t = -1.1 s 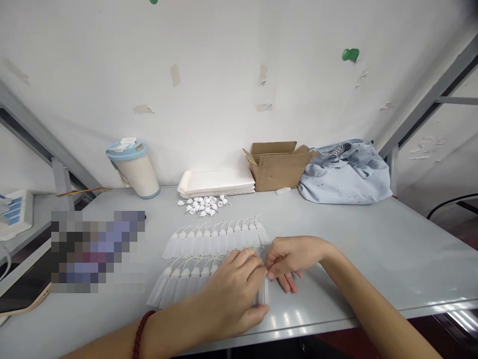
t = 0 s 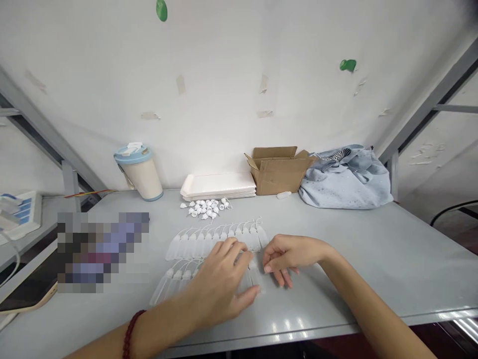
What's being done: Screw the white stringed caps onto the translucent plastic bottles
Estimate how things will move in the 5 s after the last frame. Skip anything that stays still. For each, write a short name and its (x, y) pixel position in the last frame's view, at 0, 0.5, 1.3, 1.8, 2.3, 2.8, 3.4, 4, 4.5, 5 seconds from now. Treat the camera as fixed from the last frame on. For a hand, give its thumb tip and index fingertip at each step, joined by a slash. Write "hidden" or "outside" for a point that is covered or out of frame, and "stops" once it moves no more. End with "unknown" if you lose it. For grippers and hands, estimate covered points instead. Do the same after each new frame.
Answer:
translucent plastic bottle: (284, 194) (285, 197) (290, 200) (266, 196) (228, 232) (230, 230) (237, 225) (244, 217) (258, 212) (252, 211)
thin plastic cap string with ring: hidden hidden (196, 204) (205, 205) (223, 224) (225, 220) (229, 212) (239, 200) (246, 198) (238, 200)
left hand: (255, 287)/(255, 264) (227, 206)/(233, 207) (198, 204)/(201, 203) (208, 211)/(208, 211) (220, 224)/(222, 224) (219, 226)/(227, 226) (222, 238)/(235, 233) (215, 221)/(222, 216) (224, 213)/(226, 217) (224, 215)/(226, 217)
right hand: (265, 271)/(274, 277) (292, 202)/(285, 192) (291, 200)/(284, 200) (263, 197)/(267, 192) (235, 241)/(227, 229) (237, 240)/(227, 226) (241, 231)/(233, 217) (246, 218)/(242, 211) (254, 211)/(248, 203) (252, 213)/(246, 207)

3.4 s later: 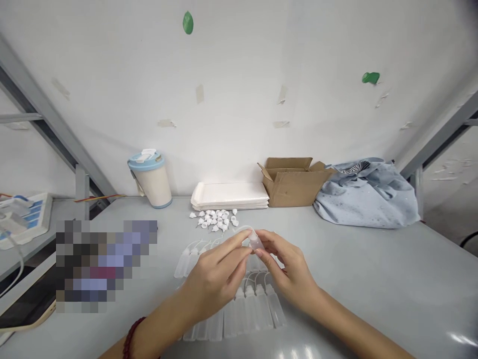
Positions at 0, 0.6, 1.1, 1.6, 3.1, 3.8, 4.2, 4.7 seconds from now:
translucent plastic bottle: (258, 244) (264, 235) (280, 230) (272, 228) (256, 252) (255, 251) (250, 251) (254, 249)
white nozzle cap: hidden hidden (237, 212) (235, 213) (247, 253) stops
thin plastic cap string with ring: (247, 228) (256, 213) (262, 212) (254, 213) hidden hidden hidden hidden
left hand: (240, 257)/(254, 253) (230, 236)/(236, 230) (235, 225)/(237, 229) (236, 227)/(238, 230) (248, 256)/(250, 265) (247, 255)/(250, 257) (243, 246)/(248, 259) (239, 244)/(234, 259)
right hand: (260, 250)/(252, 234) (265, 235)/(259, 226) (272, 227)/(264, 218) (269, 229)/(262, 222) (260, 248)/(254, 244) (261, 245)/(251, 258) (262, 256)/(251, 248) (266, 251)/(255, 243)

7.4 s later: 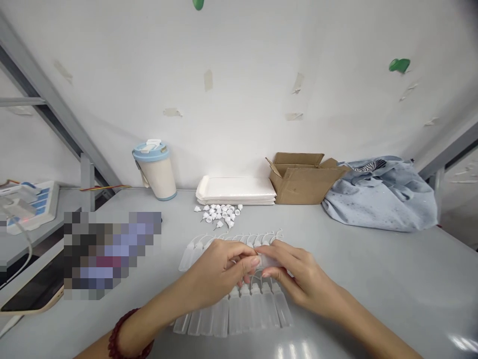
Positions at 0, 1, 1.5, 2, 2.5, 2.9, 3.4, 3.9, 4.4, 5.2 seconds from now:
translucent plastic bottle: (268, 261) (296, 214) (297, 224) (295, 215) stops
translucent plastic bottle: hidden (286, 255) (286, 255) (286, 255) (290, 254) (283, 237) (268, 256) (265, 254) (267, 258) (268, 248)
white nozzle cap: hidden hidden (225, 226) (223, 222) (229, 225) (243, 237) (256, 252) (253, 251) (256, 255) (253, 250)
left hand: (257, 259)/(258, 279) (222, 228)/(229, 231) (224, 228)/(229, 233) (223, 224)/(224, 226) (233, 228)/(231, 228) (245, 237)/(247, 236) (255, 251)/(258, 253) (254, 248)/(254, 263) (256, 252)/(257, 268) (254, 253)/(258, 254)
right hand: (266, 271)/(254, 257) (294, 214)/(290, 214) (292, 222)/(286, 220) (293, 221)/(288, 219) (289, 251)/(303, 259) (281, 233)/(281, 243) (264, 250)/(262, 265) (267, 244)/(263, 245) (268, 243)/(263, 247) (269, 246)/(264, 249)

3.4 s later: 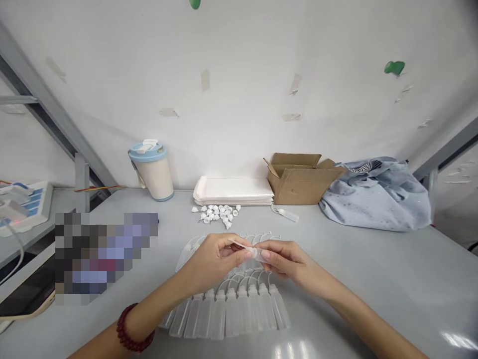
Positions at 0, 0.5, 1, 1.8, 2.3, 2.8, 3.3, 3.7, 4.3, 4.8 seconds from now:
translucent plastic bottle: (265, 256) (262, 255) (264, 258) (265, 248) (265, 252) (264, 253) (266, 257) (265, 254) (290, 216) (294, 212)
white nozzle cap: (252, 252) (250, 252) (253, 256) (249, 250) (251, 255) (252, 255) (253, 261) (253, 257) (280, 214) (284, 211)
left hand: (252, 251)/(255, 253) (251, 249)/(251, 264) (253, 252)/(254, 268) (251, 254)/(255, 255) (253, 258)/(247, 280) (253, 259)/(253, 271) (257, 255)/(247, 283) (251, 257)/(251, 265) (232, 228)/(235, 236) (239, 231)/(236, 240)
right hand: (261, 251)/(259, 265) (264, 244)/(260, 246) (265, 244)/(260, 247) (266, 247)/(261, 249) (268, 251)/(261, 254) (267, 244)/(264, 256) (266, 250)/(263, 258) (268, 242)/(265, 251) (290, 219)/(289, 216) (294, 214)/(288, 211)

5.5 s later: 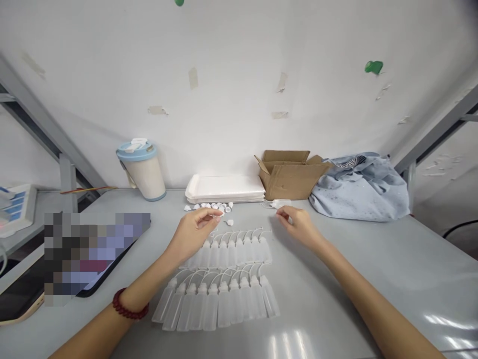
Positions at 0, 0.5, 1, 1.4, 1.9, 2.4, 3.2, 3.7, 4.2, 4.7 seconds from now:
translucent plastic bottle: (265, 250) (265, 249) (265, 233) (251, 255) (252, 247) (250, 247) (249, 249) (251, 251) (251, 242) (250, 246)
white nozzle cap: (221, 213) (221, 221) (229, 232) (238, 238) (238, 241) (239, 244) (240, 245) (242, 249) (237, 241) (240, 246)
left hand: (222, 217)/(223, 216) (224, 224)/(227, 224) (234, 234)/(234, 230) (239, 240)/(245, 234) (238, 243)/(243, 245) (241, 242)/(243, 250) (243, 244)/(243, 261) (244, 249)/(244, 267) (242, 244)/(243, 254) (240, 250)/(243, 260)
right hand: (279, 216)/(276, 221) (267, 245)/(279, 251) (263, 233)/(270, 240) (248, 248)/(247, 259) (251, 236)/(258, 256) (250, 239)/(251, 248) (250, 240)/(259, 263) (250, 241)/(258, 266) (250, 244)/(248, 250) (254, 236)/(265, 256)

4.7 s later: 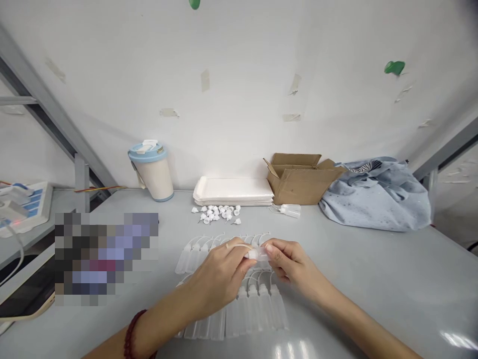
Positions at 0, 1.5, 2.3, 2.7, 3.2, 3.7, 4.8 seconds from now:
translucent plastic bottle: (261, 254) (265, 253) (297, 217) stops
white nozzle cap: (251, 254) (252, 253) (285, 214) (288, 216) stops
white nozzle cap: hidden (239, 223) (239, 223) (237, 223) (235, 224) (228, 232) (247, 253)
left hand: (250, 258)/(253, 268) (246, 242)/(249, 266) (234, 227)/(237, 231) (238, 223)/(246, 221) (234, 225)/(239, 222) (225, 236)/(235, 229) (245, 253)/(252, 256)
right hand: (265, 243)/(276, 265) (269, 258)/(260, 248) (292, 216)/(287, 214) (293, 217)/(289, 212) (269, 251)/(275, 260) (271, 247)/(277, 254) (258, 249)/(255, 249)

